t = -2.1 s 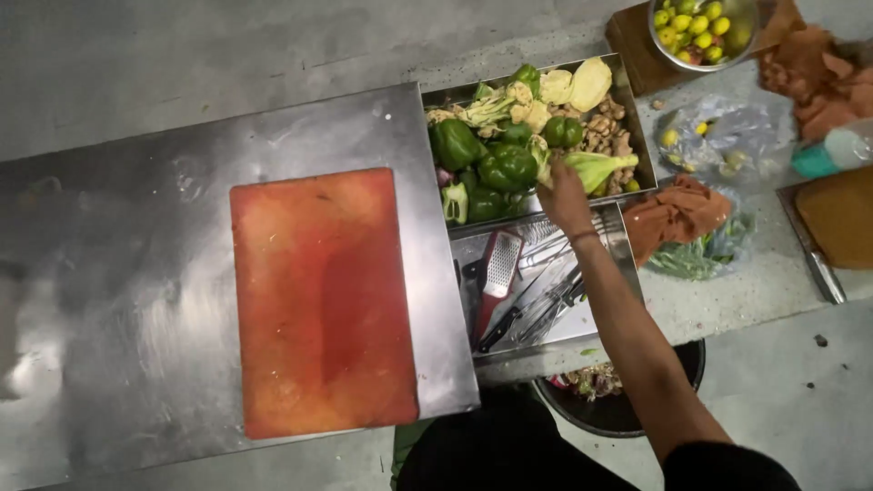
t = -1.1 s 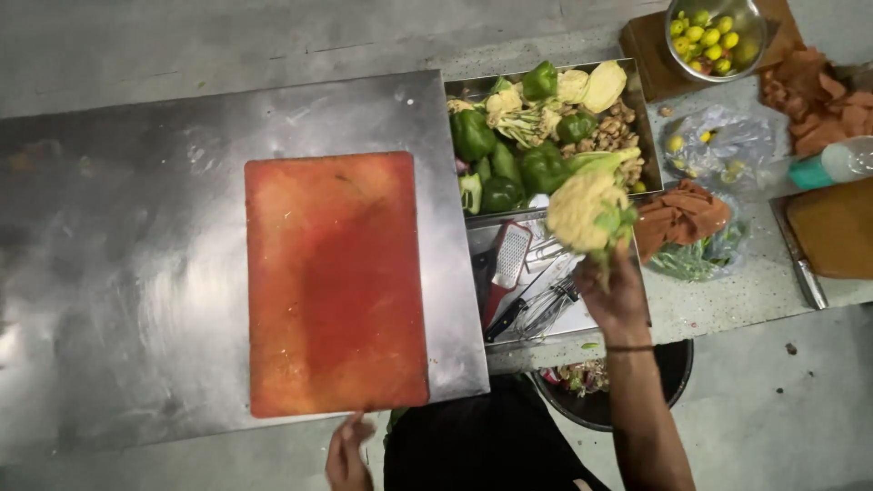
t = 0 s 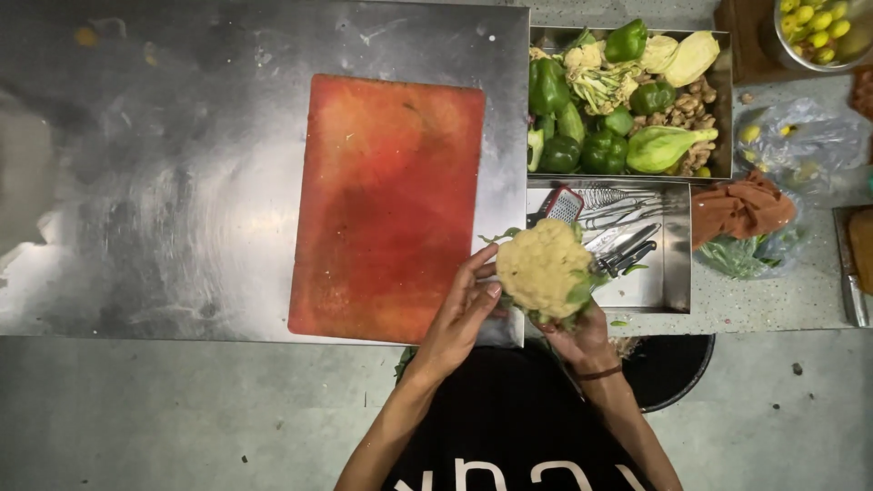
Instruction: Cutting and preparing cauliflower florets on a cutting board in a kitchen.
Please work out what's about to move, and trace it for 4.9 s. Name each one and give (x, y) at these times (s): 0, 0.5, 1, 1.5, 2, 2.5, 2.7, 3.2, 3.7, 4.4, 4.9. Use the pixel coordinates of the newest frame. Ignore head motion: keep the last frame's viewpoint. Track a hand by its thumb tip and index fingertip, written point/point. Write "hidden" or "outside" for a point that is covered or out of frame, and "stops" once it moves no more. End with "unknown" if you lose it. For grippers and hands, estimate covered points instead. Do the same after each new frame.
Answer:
leafy cauliflower head: (546, 270) (506, 296) (505, 295) (493, 289) (486, 297) (479, 292) (477, 288) (415, 280) (375, 263) stops
large black-handled knife: (595, 244) (595, 244) (595, 244) (595, 244) (595, 244) (595, 244) (595, 244) (595, 244) (574, 261) (599, 279) (631, 301)
small green stem piece: hidden hidden hidden hidden hidden (519, 276) (512, 283) (494, 298) (479, 311) stops
left hand: (496, 288)/(496, 248) (512, 302)/(489, 252) (505, 290)/(490, 252) (490, 285)/(474, 247) (487, 293)/(478, 256) (475, 278)/(473, 250) (457, 260)/(463, 246) (408, 268)/(397, 253) (355, 259)/(332, 253) (361, 265)/(338, 259) (361, 259)/(341, 251)
right hand: (586, 287)/(550, 260) (520, 313)/(524, 266) (536, 297)/(538, 283) (508, 299)/(515, 273) (516, 290)/(508, 292) (509, 282)/(494, 280) (482, 315)/(500, 271) (513, 275)/(514, 257) (532, 285)/(543, 280) (588, 321)/(605, 305) (622, 338)/(605, 355)

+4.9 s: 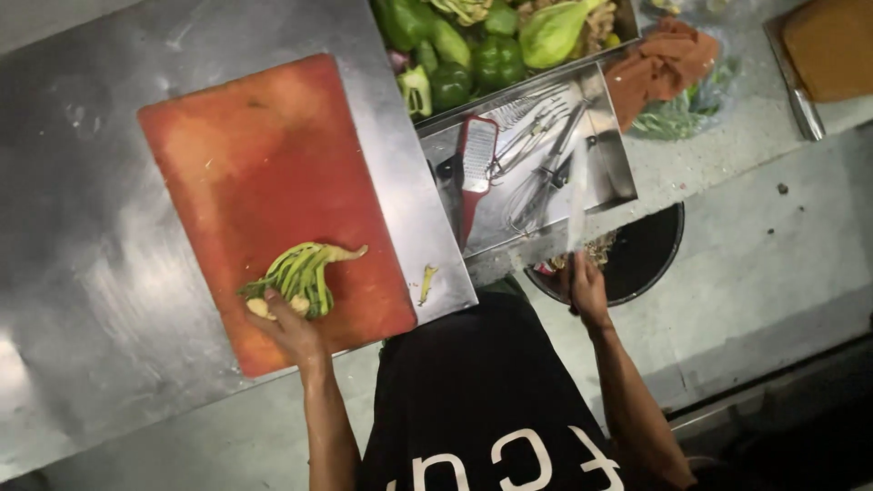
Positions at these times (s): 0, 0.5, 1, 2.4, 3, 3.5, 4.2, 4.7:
leafy cauliflower head: (295, 281) (294, 279) (294, 280) (302, 279) (306, 275) (301, 273) (267, 291) (268, 293)
large black-handled knife: (577, 211) (592, 274) (606, 198) (641, 269) (670, 244) (549, 224) (219, 300) (216, 301)
left hand: (269, 292)/(253, 286) (268, 293)/(252, 285) (267, 292)/(255, 281) (275, 294)/(263, 283) (277, 287)/(262, 283) (278, 289)/(265, 288) (253, 306)/(234, 295) (256, 305)/(240, 292)
right hand: (579, 252)/(569, 274) (594, 312)/(581, 335) (600, 251)/(622, 250) (619, 324)/(628, 333) (620, 279)/(621, 297) (545, 273)/(552, 268) (316, 314)/(320, 290) (313, 317)/(326, 299)

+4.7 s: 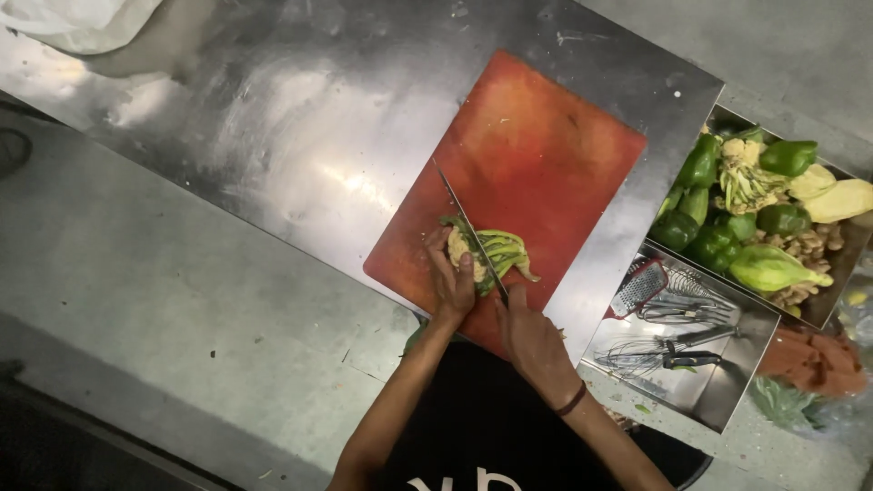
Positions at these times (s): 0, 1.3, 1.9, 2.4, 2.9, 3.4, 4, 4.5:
leafy cauliflower head: (475, 254) (481, 248) (473, 256) (472, 271) (432, 248) (420, 231) (409, 226) (410, 221)
large black-handled knife: (472, 233) (471, 224) (482, 246) (508, 234) (541, 217) (573, 184) (598, 206) (598, 206)
green cauliflower stalk with leaves: hidden hidden (522, 242) (522, 242) (522, 242) (522, 242) (585, 266) (636, 406)
left hand: (466, 256)/(448, 230) (476, 249)/(456, 227) (463, 249)/(446, 230) (473, 280)/(436, 251) (441, 271)/(459, 237) (415, 232)/(400, 206) (408, 215)/(385, 201) (406, 215)/(388, 201)
right hand: (497, 306)/(516, 304) (495, 293)/(512, 294) (507, 302)/(523, 299) (525, 296)/(533, 294) (557, 293)/(560, 294) (591, 250)/(603, 233) (585, 278)/(604, 250) (656, 370)/(695, 366)

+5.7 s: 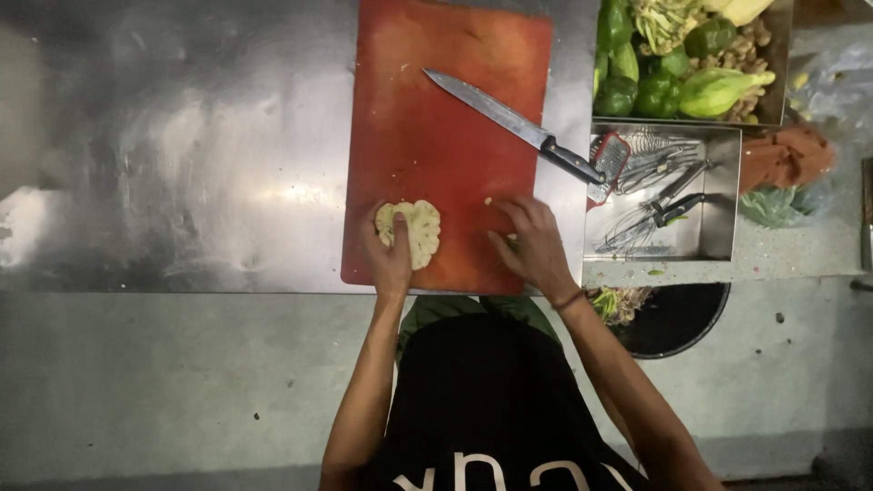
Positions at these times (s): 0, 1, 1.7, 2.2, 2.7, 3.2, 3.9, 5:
leafy cauliflower head: (409, 232) (393, 224) (369, 228) (370, 231) (381, 231) (380, 218) stops
yellowish cauliflower with long pale stalk: (664, 22) (664, 22) (664, 22) (664, 22) (664, 22) (664, 22) (713, 77) (601, 227)
left hand: (399, 214)/(384, 202) (387, 216)/(373, 204) (373, 221)/(365, 212) (375, 226)/(363, 217) (393, 224)/(364, 211) (607, 101)/(606, 74) (683, 82)/(718, 55) (603, 263)/(601, 203)
right hand: (491, 235)/(498, 209) (536, 271)/(540, 258) (667, 302)/(670, 296) (653, 328)/(653, 327) (667, 248)/(659, 244) (626, 279)/(617, 276) (571, 409)/(562, 410) (635, 253)/(610, 233)

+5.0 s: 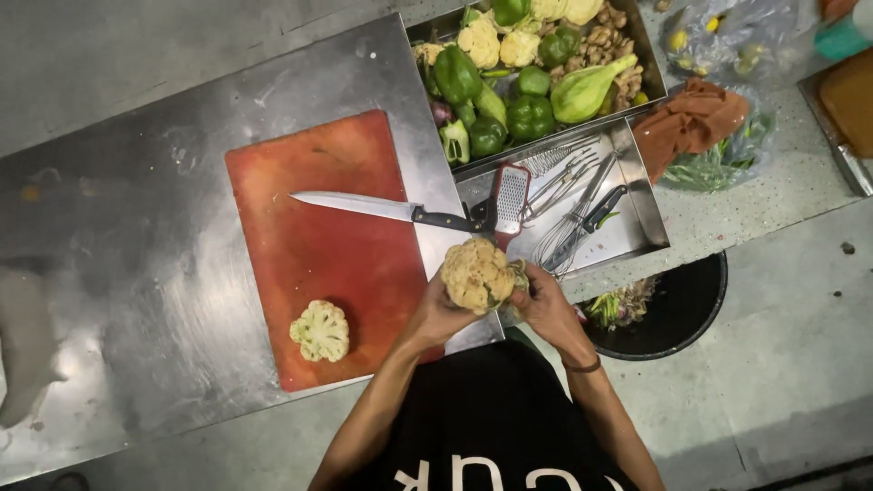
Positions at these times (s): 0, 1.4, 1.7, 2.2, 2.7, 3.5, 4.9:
yellowish cauliflower with long pale stalk: (482, 276) (380, 270) (368, 269) (377, 270) (388, 279) (368, 278) (371, 269)
large black-handled knife: (385, 209) (363, 205) (346, 202) (358, 206) (358, 206) (368, 197) (369, 282)
left hand: (490, 310)/(473, 255) (388, 290)/(342, 266) (389, 295)/(332, 269) (393, 287)/(350, 263) (410, 298)/(369, 252) (360, 284)/(346, 269) (369, 289)/(349, 277)
right hand: (511, 292)/(500, 274) (429, 229)/(421, 195) (414, 226)/(391, 197) (405, 261)/(399, 248) (411, 260)/(410, 254) (420, 250)/(410, 216) (419, 332)/(433, 322)

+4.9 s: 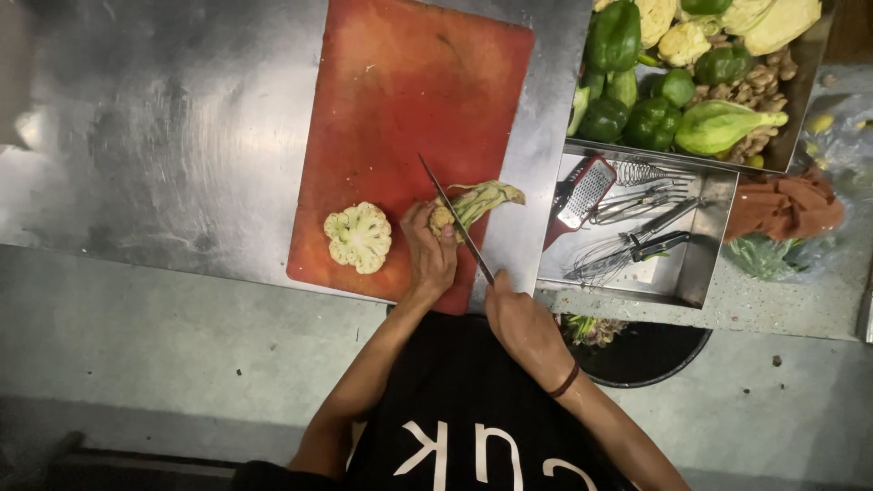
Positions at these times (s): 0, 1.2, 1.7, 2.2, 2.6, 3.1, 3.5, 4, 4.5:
yellowish cauliflower with long pale stalk: (468, 210) (458, 228) (551, 272) (561, 264) (582, 262) (594, 283) (587, 277) (594, 299) (597, 302)
large black-handled knife: (457, 221) (542, 174) stops
left hand: (449, 227)/(431, 204) (443, 239)/(439, 216) (528, 271)/(524, 242) (541, 248)/(541, 233) (584, 306)/(578, 225) (589, 317)/(601, 251) (583, 317)/(585, 243) (571, 344)/(591, 280) (572, 342)/(596, 287)
right hand: (489, 294)/(504, 289) (543, 243)/(537, 224) (590, 270)/(566, 258) (598, 255)/(577, 252) (603, 250)/(571, 240) (569, 284)/(556, 258) (619, 263)/(588, 254) (624, 274)/(600, 260) (623, 275)/(603, 259)

